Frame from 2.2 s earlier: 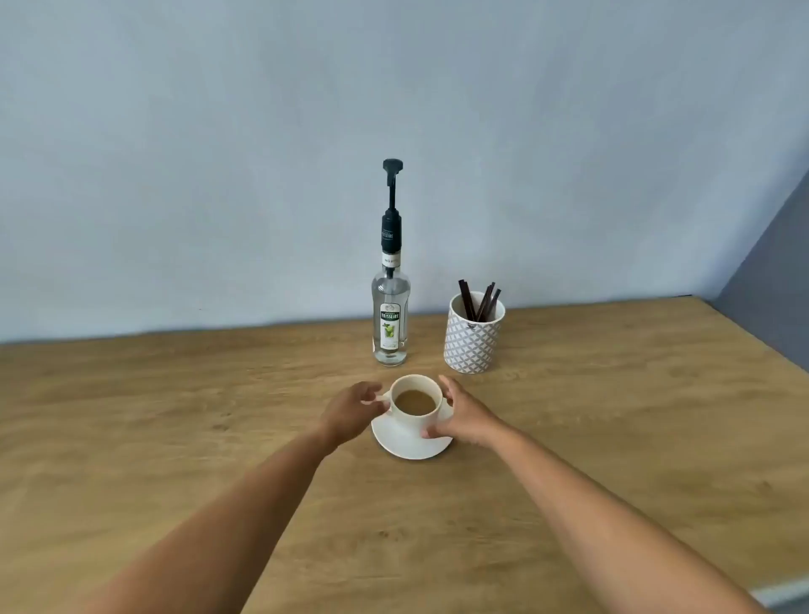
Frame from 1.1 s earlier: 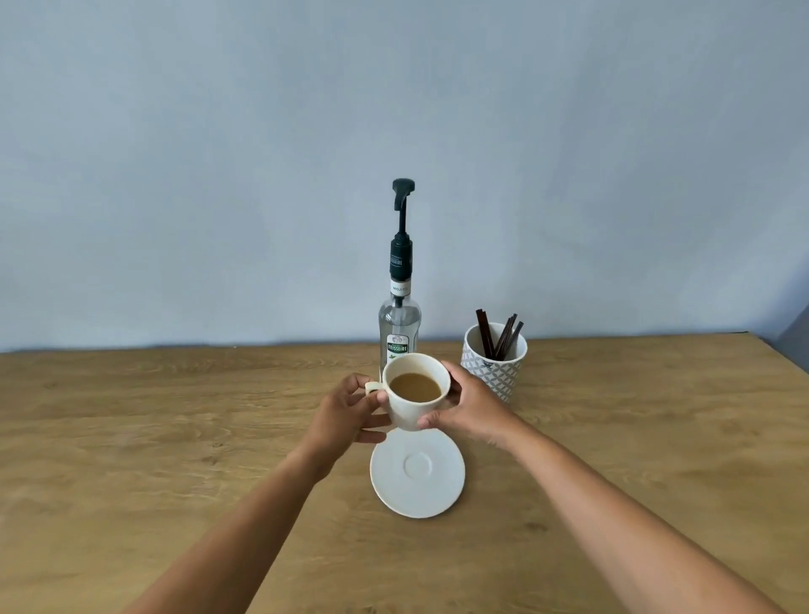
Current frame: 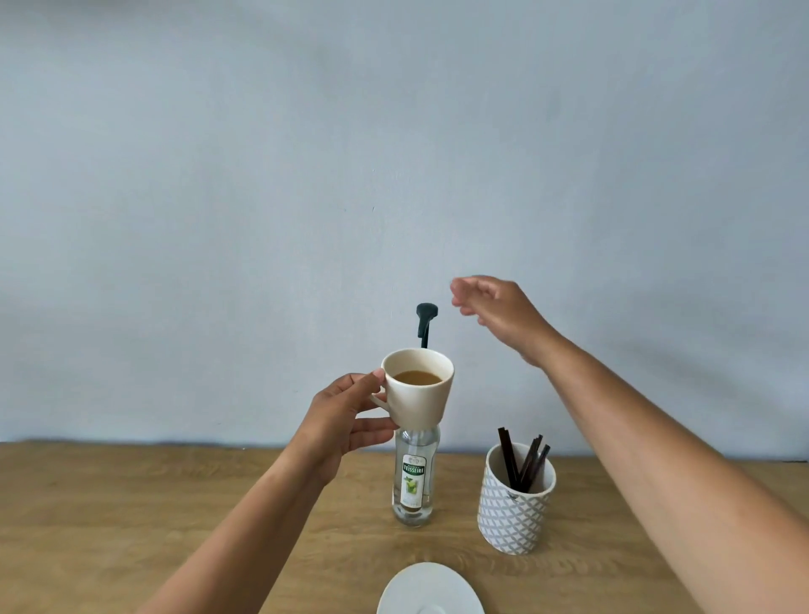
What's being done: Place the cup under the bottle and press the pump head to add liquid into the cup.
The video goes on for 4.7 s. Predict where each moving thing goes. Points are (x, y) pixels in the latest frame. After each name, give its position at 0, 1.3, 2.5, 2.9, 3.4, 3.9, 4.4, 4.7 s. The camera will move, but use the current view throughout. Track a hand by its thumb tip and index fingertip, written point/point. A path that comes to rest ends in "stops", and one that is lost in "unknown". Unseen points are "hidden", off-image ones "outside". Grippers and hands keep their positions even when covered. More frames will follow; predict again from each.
right hand: (450, 283)/(447, 295) (386, 303)/(399, 322) (379, 295)/(395, 309) (384, 298)/(395, 315) stops

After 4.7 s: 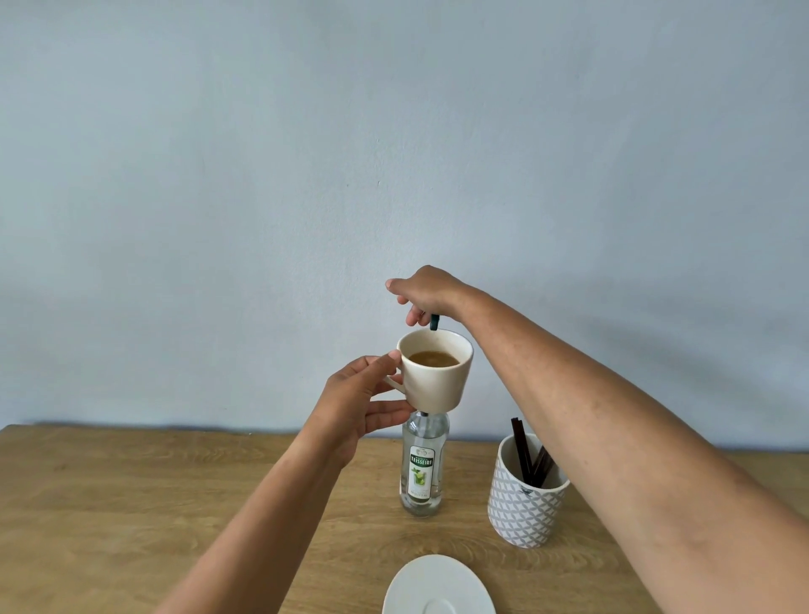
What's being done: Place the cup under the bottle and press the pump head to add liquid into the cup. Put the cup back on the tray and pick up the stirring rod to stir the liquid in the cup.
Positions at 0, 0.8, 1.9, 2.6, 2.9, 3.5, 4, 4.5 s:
white coffee cup: (434, 370) (434, 367) (442, 422) (445, 572) (446, 597) (440, 603) stops
left hand: (399, 353)/(404, 370) (399, 350)/(403, 370) (407, 414)/(407, 435) (411, 568)/(403, 586) (410, 588)/(408, 606) (401, 585)/(403, 606) (397, 582)/(397, 590) (394, 583)/(395, 589)
right hand: (389, 282)/(401, 305) (398, 291)/(402, 309) (478, 367)/(454, 382) (477, 540)/(473, 572) (479, 563)/(468, 586) (472, 566)/(461, 589) (564, 440)/(573, 429) (554, 443)/(559, 443)

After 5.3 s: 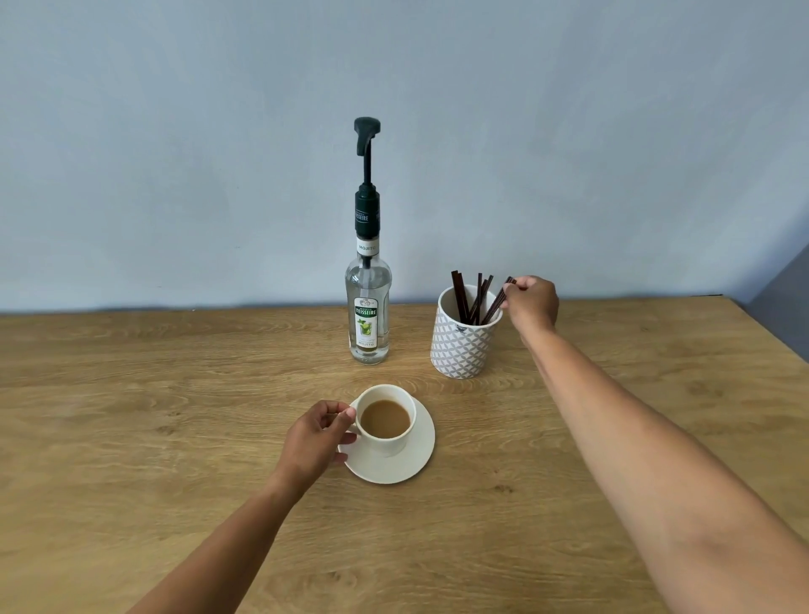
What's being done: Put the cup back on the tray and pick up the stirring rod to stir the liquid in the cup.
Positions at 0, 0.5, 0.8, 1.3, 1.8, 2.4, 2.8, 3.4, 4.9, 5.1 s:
dark brown stirring rod: (494, 308) (483, 306) (484, 292) (441, 307) (391, 391) (391, 403) (385, 414) (387, 417) (394, 400) (405, 402)
right hand: (508, 286)/(504, 286) (496, 284)/(490, 282) (507, 263)/(498, 259) (476, 264)/(466, 260) (402, 365)/(396, 359) (390, 400)/(382, 401) (382, 413)/(373, 413) (382, 412)/(375, 411) (393, 396)/(384, 396) (402, 397)/(394, 399)

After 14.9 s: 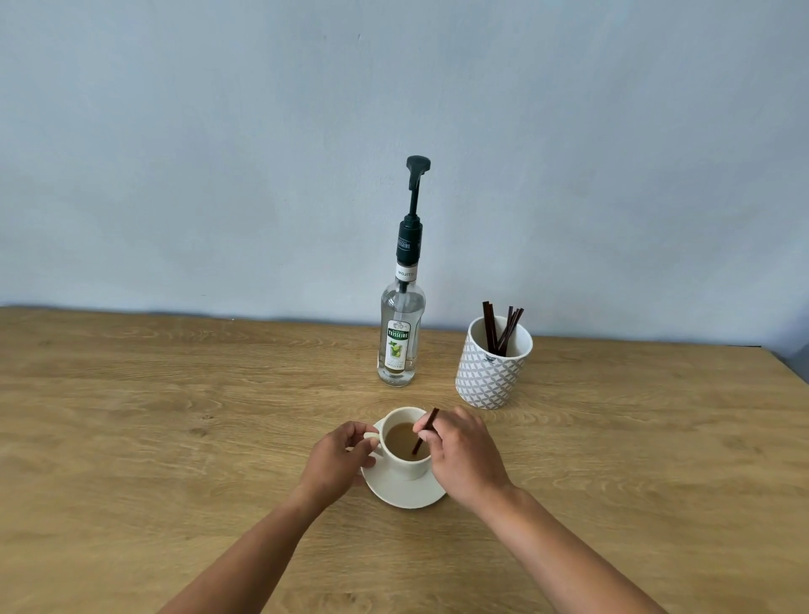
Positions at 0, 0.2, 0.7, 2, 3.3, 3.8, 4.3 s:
left hand: (373, 439)/(376, 437) (373, 439)/(376, 437) (374, 439)/(376, 437) (373, 438)/(377, 436) (375, 443)/(376, 427) (338, 465)/(327, 439) (339, 472)/(328, 441)

